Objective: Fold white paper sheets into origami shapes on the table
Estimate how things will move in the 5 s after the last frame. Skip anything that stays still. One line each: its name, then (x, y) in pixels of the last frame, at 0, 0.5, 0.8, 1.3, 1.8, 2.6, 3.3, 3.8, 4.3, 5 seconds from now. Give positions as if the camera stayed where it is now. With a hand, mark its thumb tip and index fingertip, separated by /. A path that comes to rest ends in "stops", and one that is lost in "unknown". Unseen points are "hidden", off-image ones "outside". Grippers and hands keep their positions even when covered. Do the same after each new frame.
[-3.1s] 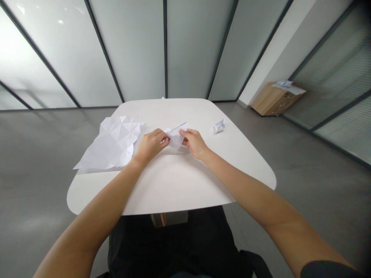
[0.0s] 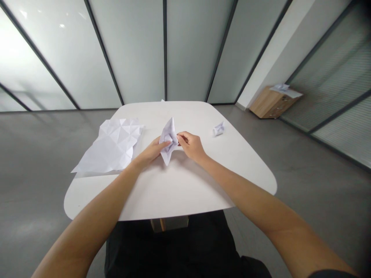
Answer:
creased white paper sheet: (169, 141) (170, 139) (173, 136) (172, 138) (174, 138) (177, 138) (181, 139) (170, 137) (173, 137) (181, 143)
left hand: (172, 142)/(174, 140) (177, 146)/(177, 140) (169, 137)/(174, 139) (167, 138)/(173, 135) (171, 138)/(172, 132) unknown
right hand: (177, 137)/(175, 139) (178, 138)/(176, 136) (184, 134)/(183, 134) (180, 136)/(181, 137) (178, 141)/(179, 139) (180, 135)/(183, 137) (182, 141)/(179, 140) (183, 138)/(184, 144) (191, 133)/(195, 136) (192, 127)/(195, 130)

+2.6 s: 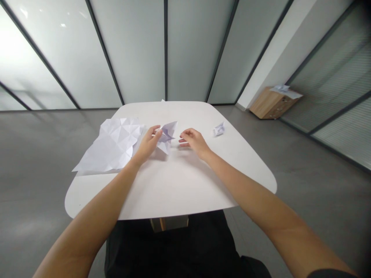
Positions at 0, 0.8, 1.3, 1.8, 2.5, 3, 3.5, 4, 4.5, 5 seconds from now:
creased white paper sheet: (178, 138) (181, 138) (170, 137) (174, 137) (181, 143) (175, 133) (177, 131) (171, 124) (117, 129) (100, 141)
right hand: (180, 135)/(183, 136) (182, 141)/(180, 140) (183, 138)/(184, 144) (191, 133)/(196, 136) (193, 127)/(195, 130) (198, 123)/(200, 128) (202, 120)/(203, 125) (202, 117)/(203, 121) (152, 104)/(151, 110) (115, 114)/(118, 114)

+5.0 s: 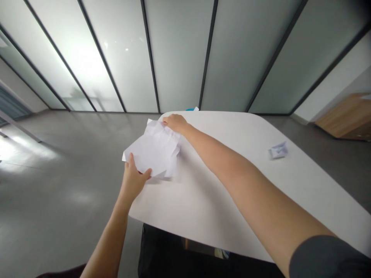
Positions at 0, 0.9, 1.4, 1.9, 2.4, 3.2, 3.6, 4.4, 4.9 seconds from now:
creased white paper sheet: (152, 148) (160, 154) stops
creased white paper sheet: (278, 151) (278, 151) (226, 154) (216, 149) (222, 152) (225, 158) (220, 152) (221, 156) (225, 154)
left hand: (151, 169)/(133, 152) (224, 182)/(222, 182) (225, 159)/(221, 155) (219, 163)/(220, 160) (227, 155)/(221, 150) (229, 158)/(230, 158) (221, 156)/(217, 144) (221, 158)/(222, 156) (226, 157)/(218, 147)
right hand: (165, 124)/(165, 123) (273, 134)/(270, 135) (243, 154)/(237, 151) (225, 157)/(221, 153) (228, 161)/(226, 160) (231, 157)/(231, 153) (232, 157)/(229, 149) (232, 161)/(230, 153) (233, 156)/(236, 150)

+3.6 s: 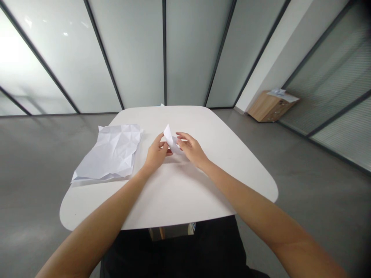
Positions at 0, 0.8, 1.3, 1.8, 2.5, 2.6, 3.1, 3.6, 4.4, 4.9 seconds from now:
left hand: (170, 144)/(167, 134) (170, 145)/(172, 144) (172, 143)/(166, 136) (169, 144)/(164, 132) (166, 145)/(174, 137) (167, 145)/(174, 137) (166, 148)/(172, 136) (174, 144)/(174, 137) (172, 141)/(173, 137) (174, 150)/(172, 147)
right hand: (177, 142)/(176, 136) (178, 146)/(177, 140) (177, 141)/(181, 136) (176, 140)/(176, 138) (173, 140)/(176, 137) (172, 142)/(173, 139) (170, 152)/(171, 138) (178, 147)/(173, 139) (182, 138)/(180, 141) (180, 141)/(180, 140)

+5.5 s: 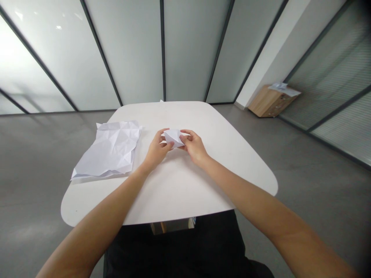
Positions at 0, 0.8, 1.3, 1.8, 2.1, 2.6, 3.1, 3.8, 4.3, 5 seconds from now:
left hand: (174, 143)/(168, 131) (162, 148)/(173, 135) (168, 140)/(168, 132) (167, 143)/(169, 135) (170, 139)/(168, 133) (172, 144)/(171, 134) (164, 136)/(159, 128) (172, 144)/(171, 134) (172, 138)/(171, 146) (170, 137)/(173, 136)
right hand: (179, 135)/(181, 133) (177, 140)/(175, 134) (177, 139)/(176, 138) (179, 141)/(172, 137) (180, 140)/(177, 137) (180, 144)/(178, 145) (184, 142)/(179, 144) (180, 143)/(179, 142) (183, 133)/(184, 133) (179, 135)/(182, 132)

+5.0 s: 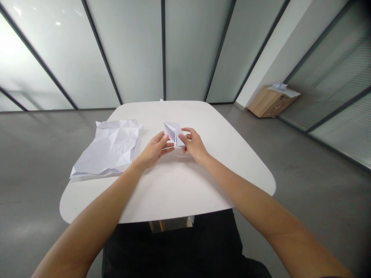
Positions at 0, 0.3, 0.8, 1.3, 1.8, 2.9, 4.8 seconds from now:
creased white paper sheet: (174, 135) (170, 140) (171, 140) (174, 143) (181, 139) (184, 141) (172, 135)
left hand: (170, 136)/(173, 135) (174, 143)/(174, 138) (171, 142)/(172, 139) (167, 146)/(170, 135) (168, 134)/(175, 134) (181, 148)/(179, 145) unknown
right hand: (179, 134)/(182, 131) (178, 136)/(177, 132) (175, 156)/(174, 130) (183, 140)/(176, 131) (186, 132)/(185, 128) (181, 136)/(183, 127) (193, 123)/(196, 130)

